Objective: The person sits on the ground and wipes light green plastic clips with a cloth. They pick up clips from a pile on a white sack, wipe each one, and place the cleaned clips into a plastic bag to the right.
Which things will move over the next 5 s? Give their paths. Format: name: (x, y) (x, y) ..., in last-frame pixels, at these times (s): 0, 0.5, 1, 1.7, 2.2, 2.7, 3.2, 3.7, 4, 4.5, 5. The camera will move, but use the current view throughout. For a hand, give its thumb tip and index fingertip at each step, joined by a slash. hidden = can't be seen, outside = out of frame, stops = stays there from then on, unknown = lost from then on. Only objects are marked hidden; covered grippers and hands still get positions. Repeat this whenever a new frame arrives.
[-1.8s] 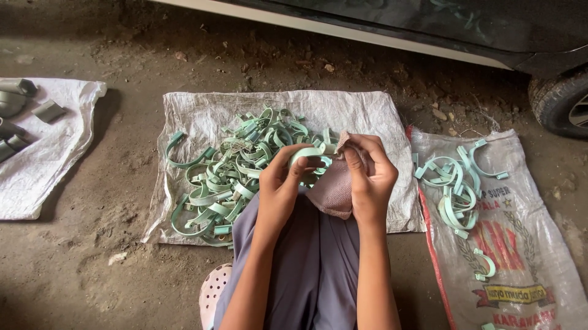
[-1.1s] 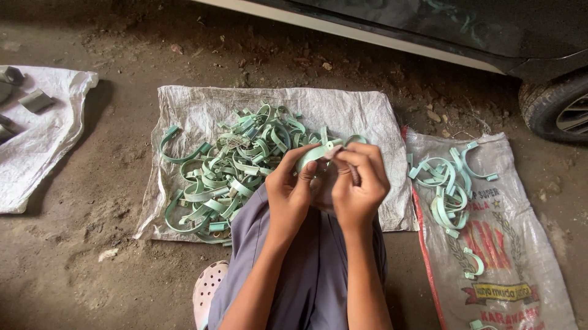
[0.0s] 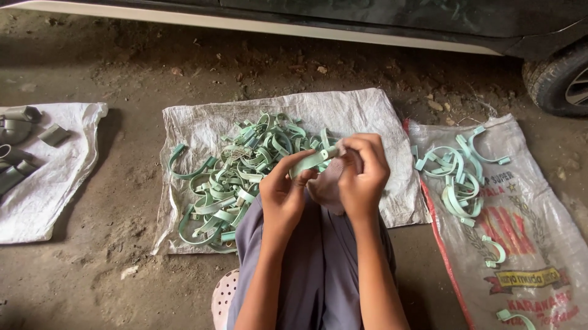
pink cloth: (328, 183) (338, 186) (338, 186) (339, 185) (347, 186) (331, 186) (322, 195) stops
small light green clip: (312, 160) (329, 164) (327, 165) (315, 171) (291, 164) (287, 164) (293, 165) (295, 164) (293, 165) (291, 161) (280, 163)
left hand: (312, 168)/(313, 150) (307, 169)/(327, 161) (305, 169)/(328, 161) (309, 168)/(318, 158) (275, 157)/(286, 145) (266, 156)/(278, 139) (272, 161)/(277, 139) (278, 163)/(276, 140) (276, 163)/(270, 139) (273, 157)/(270, 138) (261, 163)/(260, 142)
right hand: (343, 142)/(341, 146) (339, 149)/(338, 157) (339, 152)/(339, 157) (349, 143)/(345, 147) (363, 142)/(365, 138) (339, 146)/(348, 138) (321, 153)/(319, 153) (327, 154)/(323, 161) (322, 157)/(321, 159) (322, 150)/(320, 148) (318, 154)/(318, 153)

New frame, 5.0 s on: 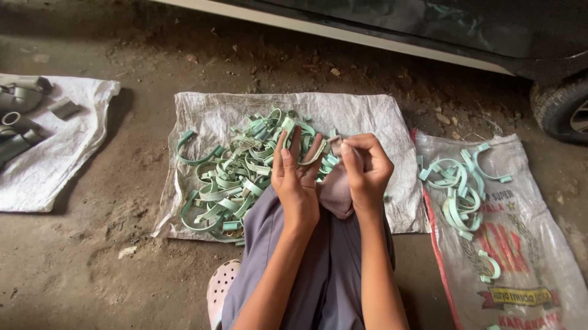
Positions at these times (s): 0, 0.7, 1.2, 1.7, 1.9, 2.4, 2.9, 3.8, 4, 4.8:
pink cloth: (337, 188) (341, 171) (348, 176) (354, 176) (348, 178) (356, 175) (352, 175) (338, 183) (339, 182) (343, 191)
small light green clip: (302, 152) (313, 144) (333, 138) (345, 139) (347, 143) (324, 134) (320, 142) (321, 142) (323, 144) (306, 159)
left hand: (285, 150)/(284, 130) (297, 138)/(307, 123) (323, 143)/(309, 118) (335, 154)/(332, 136) (339, 157)/(337, 137) (321, 144)/(318, 129) (311, 139)/(314, 126) (317, 144)/(314, 132) (319, 145)/(314, 133) (299, 143)/(308, 136)
right hand: (341, 146)/(341, 145) (348, 141)/(353, 138) (362, 142)/(365, 139) (382, 138)/(388, 136) (359, 139)/(362, 141) (377, 139)/(383, 138) (376, 139)/(380, 136) (350, 144)/(350, 142) (354, 141)/(353, 139) (364, 145)/(349, 152)

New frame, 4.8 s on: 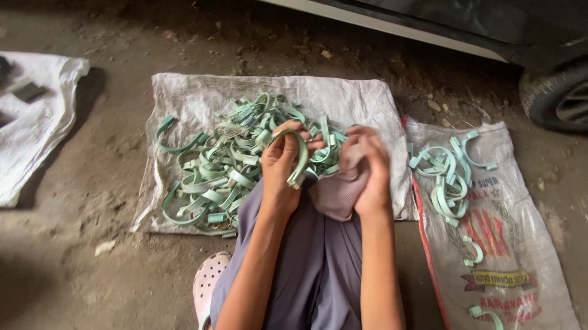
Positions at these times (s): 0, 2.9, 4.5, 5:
pink cloth: (338, 188) hidden (296, 162) (317, 178)
small light green clip: (298, 151) hidden (473, 250) (473, 250)
large light green clip: hidden hidden (297, 44) (365, 78)
right hand: (362, 137)/(345, 145) (245, 150)/(254, 149) (317, 114)/(316, 109) (358, 140)/(353, 127)

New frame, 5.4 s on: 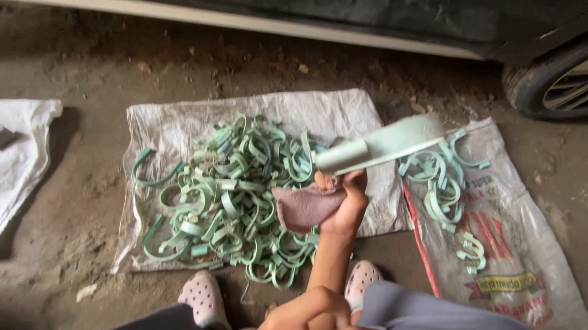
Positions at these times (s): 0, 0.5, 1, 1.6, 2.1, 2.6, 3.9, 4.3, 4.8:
pink cloth: (305, 206) (313, 201) (306, 198) (295, 184) (272, 175) (285, 164) (308, 175) (291, 171) (297, 176)
large light green clip: (386, 145) (312, 166) (250, 152) (256, 140) (231, 146) (245, 142) (260, 158) (252, 156) (251, 158)
right hand: (350, 172)/(343, 152) (341, 174)/(341, 171) (352, 176)/(343, 143) (305, 159)/(330, 145) (265, 172)/(271, 165) (290, 156)/(283, 152) (304, 171)/(302, 166) (298, 170)/(293, 167) (307, 168)/(295, 172)

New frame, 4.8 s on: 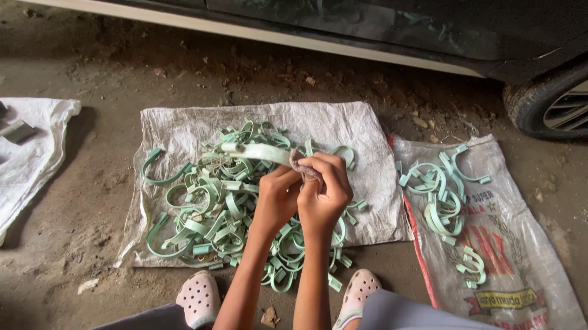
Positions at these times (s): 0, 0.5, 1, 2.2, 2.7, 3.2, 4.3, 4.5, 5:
pink cloth: (304, 168) (305, 166) (320, 175) (320, 171) (283, 170) (325, 176) (347, 177) (344, 171) (335, 165)
large light green clip: (262, 152) (262, 155) (277, 154) (276, 162) (241, 151) (250, 137) (333, 157) (324, 163) (310, 169)
left hand: (303, 174)/(310, 181) (304, 172)/(307, 186) (309, 167)/(309, 180) (275, 168)/(281, 151) (247, 158)/(250, 138) (290, 155)/(296, 151) (316, 187)/(328, 184) (324, 185)/(324, 172) (317, 177)/(316, 165)
right hand: (314, 160)/(303, 163) (309, 153)/(299, 158) (337, 154)/(332, 154) (320, 162)/(324, 161) (298, 167)/(293, 166) (360, 159)/(357, 155) (352, 155)/(357, 147) (347, 153)/(355, 158) (331, 151)/(334, 162)

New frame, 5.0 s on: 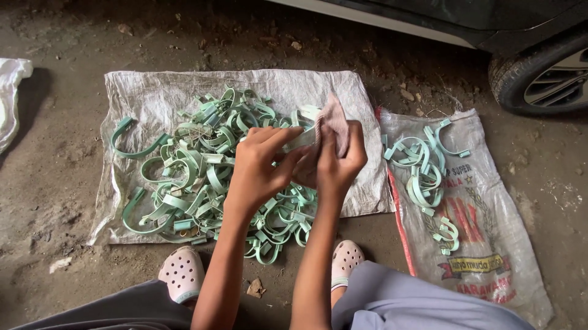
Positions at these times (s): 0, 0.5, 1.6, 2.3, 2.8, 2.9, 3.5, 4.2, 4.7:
pink cloth: (326, 136) (334, 139) (334, 154) (319, 145) (341, 142) (344, 143) (373, 169) (365, 159) (338, 137)
large light green clip: (300, 140) (304, 140) (303, 154) (297, 158) (307, 158) (311, 158) (326, 136) (323, 146) (314, 133)
left hand: (307, 149)/(306, 136) (305, 152)/(306, 136) (306, 167)/(312, 149) (309, 168)/(315, 153) (310, 170)/(313, 152) (311, 172)/(313, 153) (280, 142)/(297, 133) (312, 148)/(317, 151) (313, 145)/(305, 136)
right hand: (322, 121)/(326, 133) (328, 126)/(330, 134) (330, 140)/(333, 147) (314, 139)/(319, 155) (331, 132)/(336, 147) (341, 132)/(345, 146) (410, 137)/(410, 124) (384, 135)/(380, 135) (339, 137)/(340, 128)

